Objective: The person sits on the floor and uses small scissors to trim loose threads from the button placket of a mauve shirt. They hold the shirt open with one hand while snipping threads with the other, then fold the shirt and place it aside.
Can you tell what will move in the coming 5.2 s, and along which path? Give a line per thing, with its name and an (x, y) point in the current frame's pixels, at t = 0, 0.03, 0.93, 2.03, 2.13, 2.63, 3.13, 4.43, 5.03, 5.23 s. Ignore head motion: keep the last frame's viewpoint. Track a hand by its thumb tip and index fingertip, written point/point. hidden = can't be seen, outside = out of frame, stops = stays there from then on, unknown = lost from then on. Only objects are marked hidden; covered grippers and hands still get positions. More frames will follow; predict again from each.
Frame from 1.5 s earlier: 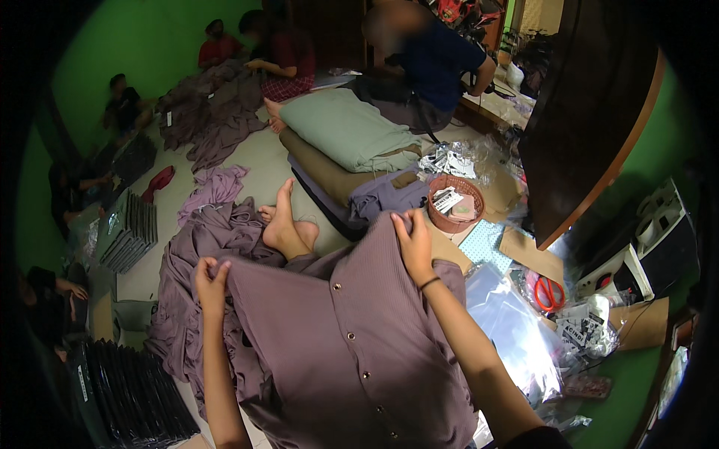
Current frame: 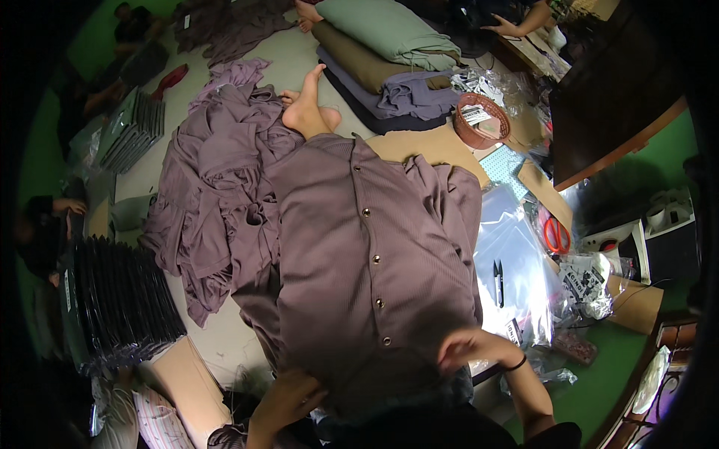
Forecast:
small black thread snips: (499, 283) (499, 283) (512, 281) (404, 352) (403, 352) (401, 350) (396, 354) (419, 340) stops
left hand: (327, 397)/(323, 384) (327, 397)/(322, 385) (377, 367)/(380, 363) (375, 362)/(374, 360) (374, 362)/(372, 361) (371, 364)/(370, 365) (366, 364)/(365, 365) (239, 364)/(232, 358) (391, 345)/(399, 348) (391, 351)/(397, 355)
right hand: (451, 365)/(441, 360) (461, 341)/(455, 333) (508, 282)/(509, 275) (417, 363)/(423, 345) (416, 364)/(421, 344) (413, 362)/(418, 344) (406, 363)/(412, 347) (415, 351)/(428, 335) (416, 352)/(417, 337) (413, 353)/(418, 337)

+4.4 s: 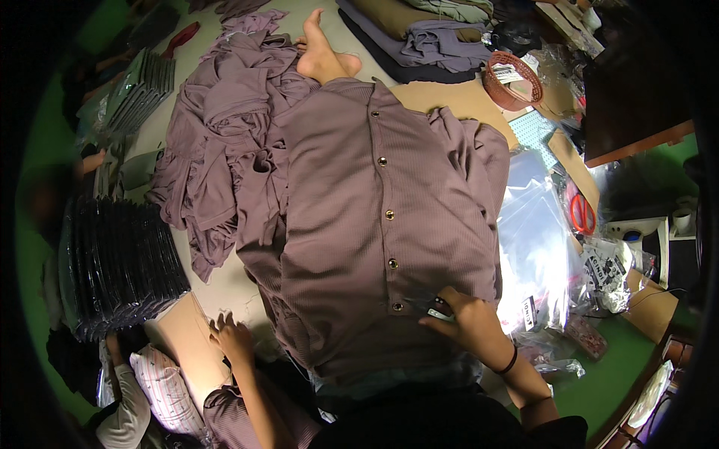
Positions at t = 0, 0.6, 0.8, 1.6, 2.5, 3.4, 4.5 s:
small black thread snips: (431, 308) (433, 307) (433, 306) (415, 332) (421, 301) (408, 321) (417, 279)
left hand: (241, 321)/(234, 315) (400, 311)/(409, 314) (401, 317)/(406, 322) (388, 339)/(393, 338) (277, 317)/(266, 306) (377, 314)/(375, 309) (400, 291)/(392, 285)
right hand: (427, 320)/(441, 304) (427, 322)/(430, 304) (424, 322)/(431, 305) (434, 337)/(433, 326) (426, 315)/(435, 293) (410, 336)/(425, 324) (423, 295)/(431, 279)

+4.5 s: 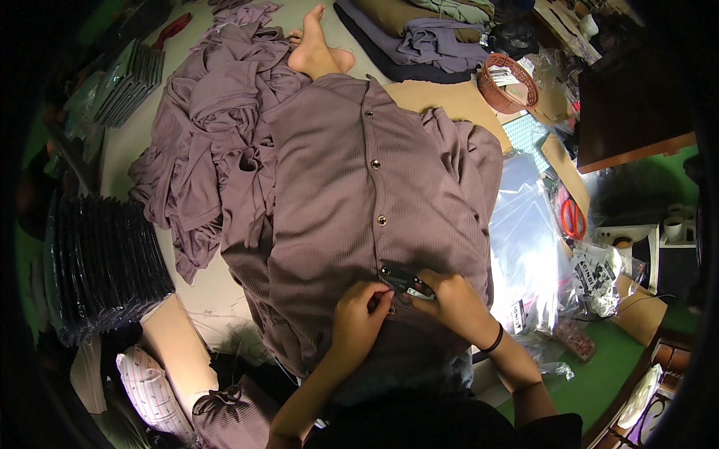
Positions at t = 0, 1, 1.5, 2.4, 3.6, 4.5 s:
small black thread snips: (408, 284) (402, 274) (404, 236) (416, 227) (409, 212) (392, 175)
left hand: (391, 297)/(383, 291) (225, 306)/(218, 297) (388, 260)/(382, 256) (248, 291)/(247, 290) (352, 209)/(349, 204) (228, 311)/(224, 301)
right hand: (414, 301)/(422, 285) (413, 288)/(422, 269) (407, 253)/(418, 239) (413, 246)/(426, 235) (404, 222)/(415, 213) (390, 187)/(408, 183)

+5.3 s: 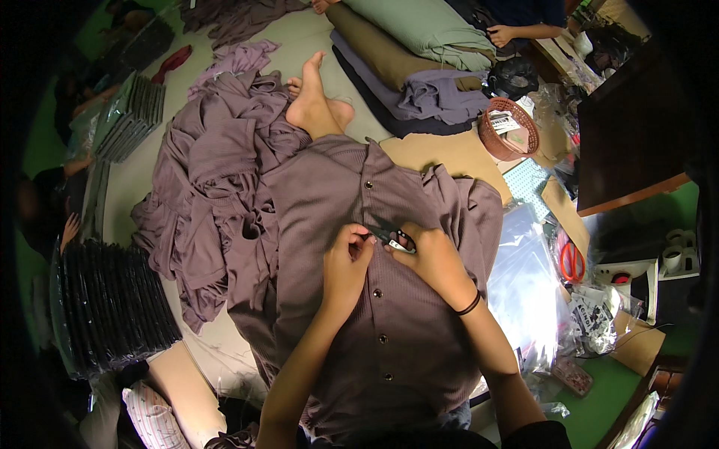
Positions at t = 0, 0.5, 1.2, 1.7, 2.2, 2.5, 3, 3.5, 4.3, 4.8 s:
small black thread snips: (392, 239) (397, 239) (389, 203) (398, 247) (402, 208) (371, 136) (415, 241) (384, 255) (383, 322) (359, 322)
left hand: (373, 243)/(364, 236) (368, 241)/(365, 237) (372, 241)/(369, 235) (341, 223)/(343, 224) (241, 311)/(242, 314) (240, 377)/(238, 376) (350, 272)/(344, 249) (358, 271)/(358, 272) (338, 295)/(340, 291) (338, 299)/(338, 298)
right hand: (395, 253)/(405, 241) (401, 256)/(411, 245) (390, 219)/(404, 213) (397, 258)/(411, 248) (393, 213)/(401, 204) (367, 149)/(383, 140) (389, 241)/(393, 232) (371, 268)/(366, 263) (372, 331)/(389, 338) (355, 317)/(361, 336)

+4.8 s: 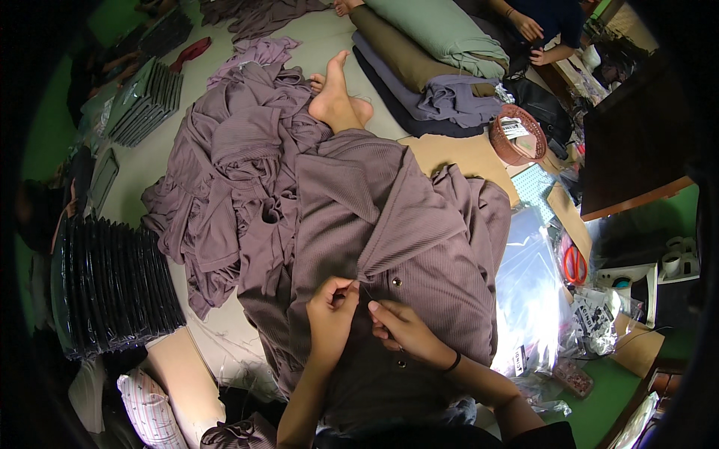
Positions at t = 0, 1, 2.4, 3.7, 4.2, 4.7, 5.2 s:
small black thread snips: (375, 308) (390, 281) (400, 320) (351, 338) (352, 335) (351, 336) (358, 284)
left hand: (355, 285)/(355, 284) (233, 357)/(231, 354) (373, 307)/(358, 301) (331, 335)/(315, 335) (336, 336)/(319, 338) (337, 335)/(322, 337) (271, 327)/(265, 314)
right hand: (372, 302)/(376, 322) (383, 292)/(392, 283) (403, 318)/(417, 335) (350, 342)/(374, 357) (356, 335)/(374, 359) (352, 336)/(368, 358) (349, 300)/(366, 277)

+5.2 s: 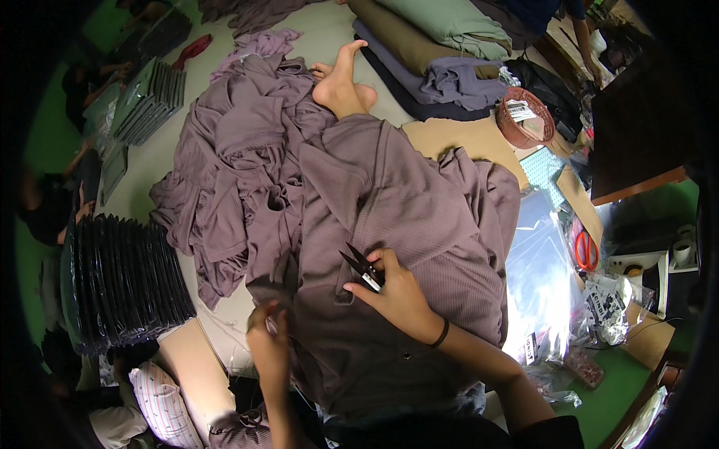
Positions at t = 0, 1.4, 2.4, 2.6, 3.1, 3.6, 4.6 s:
mauve button-up shirt: (399, 264) (396, 260) (398, 261) (399, 263) (388, 270) (398, 268) (376, 264)
small black thread snips: (364, 268) (429, 252) (412, 284) (412, 286) (435, 233) (500, 248) (393, 289)
left hand: (278, 314)/(273, 302) (397, 278)/(394, 269) (380, 264)/(386, 264) (360, 273)/(365, 272) (243, 280)/(229, 266) (319, 252)/(302, 239) (350, 306)/(338, 288)
right hand: (356, 285)/(373, 261) (403, 261)/(410, 262) (417, 275)/(408, 302) (410, 285)/(410, 299) (422, 232)/(433, 229) (488, 244)/(492, 248) (387, 305)/(401, 287)

